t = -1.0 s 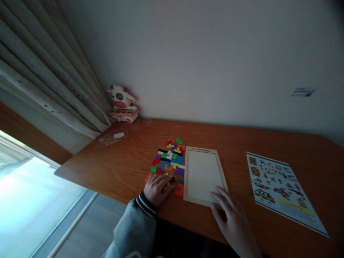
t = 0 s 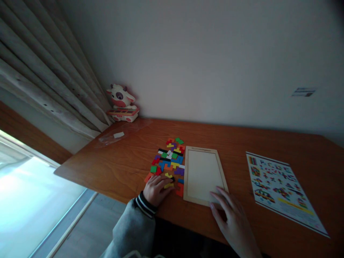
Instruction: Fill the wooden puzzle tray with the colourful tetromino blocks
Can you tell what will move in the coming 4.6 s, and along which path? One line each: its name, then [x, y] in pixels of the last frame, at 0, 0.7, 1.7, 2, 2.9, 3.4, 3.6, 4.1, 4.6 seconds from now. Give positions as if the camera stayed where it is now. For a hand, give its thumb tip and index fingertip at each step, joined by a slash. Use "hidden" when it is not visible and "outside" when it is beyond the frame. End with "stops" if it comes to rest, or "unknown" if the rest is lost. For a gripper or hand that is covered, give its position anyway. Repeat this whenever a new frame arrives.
wooden puzzle tray: [205, 175] [205, 175] [205, 175] [205, 175] [205, 175] [209, 177] [212, 180] [213, 181] [204, 182]
black bar block: hidden hidden hidden hidden hidden hidden hidden [190, 184] [178, 182]
black bar block: hidden hidden hidden hidden hidden hidden hidden [193, 182] [181, 180]
left hand: [173, 186]/[172, 181] [170, 185]/[170, 180] [167, 182]/[171, 180] [166, 183]/[171, 181] [167, 183]/[172, 184] [167, 183]/[171, 183] [169, 186]/[174, 186] [187, 184]/[192, 184] [174, 182]/[179, 181]
right hand: [212, 206]/[211, 194] [212, 206]/[211, 194] [212, 205]/[211, 194] [212, 206]/[211, 195] [212, 206]/[211, 194] [216, 209]/[213, 195] [219, 213]/[216, 199] [218, 215]/[215, 198] [209, 214]/[205, 200]

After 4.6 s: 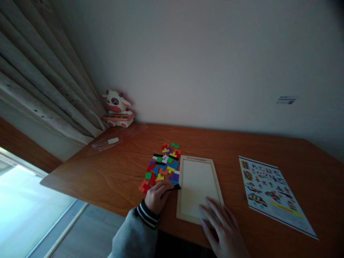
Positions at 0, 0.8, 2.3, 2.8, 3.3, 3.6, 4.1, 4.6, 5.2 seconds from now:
black bar block: [173, 188] [188, 165] [189, 166] [191, 174] [192, 182] [190, 197] [188, 206] [187, 212] [186, 211]
black bar block: [176, 186] [202, 168] [205, 162] [205, 170] [205, 167] [215, 179] [211, 208] [205, 216] [204, 215]
left hand: [169, 189]/[174, 188] [192, 169]/[192, 162] [189, 160]/[188, 162] unknown
right hand: [204, 222]/[200, 207] [199, 171]/[198, 171] [206, 166]/[200, 167] [206, 169]/[200, 171] [204, 171]/[203, 173] [215, 185]/[213, 177] [214, 212]/[208, 204] [208, 217]/[204, 214] [208, 220]/[206, 204]

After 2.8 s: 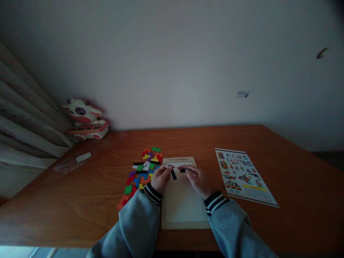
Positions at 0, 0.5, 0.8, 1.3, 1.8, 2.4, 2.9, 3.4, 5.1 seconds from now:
black bar block: [173, 177] [175, 186] [175, 204] [173, 213] [172, 220] stops
black bar block: [185, 171] [185, 168] [195, 177] [194, 208] [190, 218] stops
right hand: [185, 169]/[181, 172] [184, 172]/[184, 173] [196, 184]/[194, 175] [197, 212]/[191, 204] [193, 218]/[189, 217] [193, 221]/[190, 206] [192, 226]/[189, 214] [192, 225]/[190, 211] [192, 223]/[192, 211]

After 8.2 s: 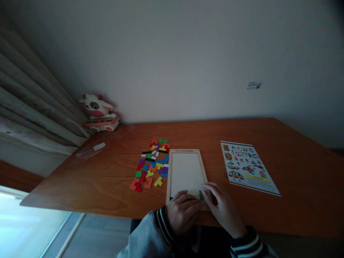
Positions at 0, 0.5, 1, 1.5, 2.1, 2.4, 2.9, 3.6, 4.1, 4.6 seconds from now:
green square block: [202, 195] [201, 196] [201, 196] [203, 202] [203, 205] [203, 204] [202, 202] [200, 201] hidden hidden
black bar block: [147, 152] [147, 152] [147, 152] [147, 152] [147, 152] [147, 152] [147, 152] [145, 155] [144, 161] [143, 160]
left hand: [198, 212]/[205, 206] [195, 214]/[202, 209] [194, 213]/[200, 210] [186, 211]/[186, 201] [185, 211]/[185, 203] [185, 210]/[184, 205] [148, 164]/[150, 157] [150, 160]/[149, 154] [149, 161]/[150, 160] [149, 160]/[149, 157]
right hand: [204, 193]/[201, 187] [203, 204]/[198, 192] [205, 200]/[199, 193] [201, 209]/[197, 197] [199, 212]/[196, 201] [200, 212]/[197, 201] [199, 210]/[198, 196] [184, 180]/[183, 174] [162, 153]/[163, 149] unknown

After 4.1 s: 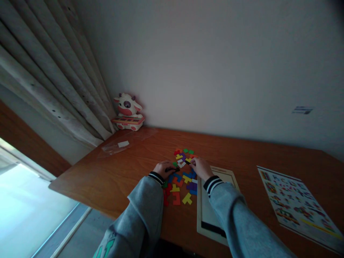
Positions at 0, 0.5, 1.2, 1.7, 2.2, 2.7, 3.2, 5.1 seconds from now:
black bar block: [170, 168] [170, 167] [166, 163] [166, 162] [166, 162] [169, 158] [161, 151] [160, 151]
black bar block: [175, 171] [173, 169] [172, 170] [174, 169] [174, 165] [175, 160] [162, 154] [161, 154]
left hand: [175, 170]/[175, 169] [175, 168]/[175, 165] [168, 162]/[170, 161] [169, 162]/[170, 161] [170, 162]/[171, 161] [172, 159]/[171, 157] [158, 150]/[158, 151] [157, 151]/[157, 152]

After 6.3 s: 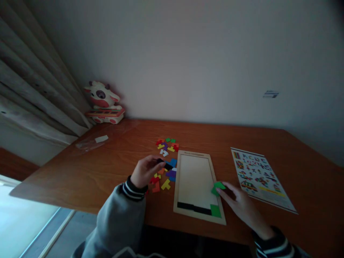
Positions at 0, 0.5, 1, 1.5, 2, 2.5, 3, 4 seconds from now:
black bar block: [163, 163] [189, 197] [190, 197] [190, 197] [189, 195] [187, 193] [188, 194] [186, 204]
black bar block: [167, 166] [193, 200] [194, 199] [194, 199] [193, 198] [193, 197] [196, 198] [201, 207]
green square block: [219, 186] [213, 193] [213, 196] [213, 191] [213, 191] hidden hidden [213, 192]
green square block: [216, 191] [215, 200] [216, 203] [216, 203] [216, 203] [216, 203] [216, 203] hidden
left hand: [164, 165]/[163, 162] [191, 198]/[190, 197] [191, 199]/[192, 197] [192, 199]/[192, 197] [190, 196]/[189, 193] [188, 195]/[186, 189] [190, 199]/[186, 194] [188, 202]/[187, 201]
right hand: [218, 189]/[216, 185] [213, 195]/[208, 194] [214, 199]/[210, 197] [215, 189]/[210, 187] [210, 191]/[210, 188] [202, 201]/[201, 194] [201, 199]/[199, 199] [204, 214]/[199, 209]

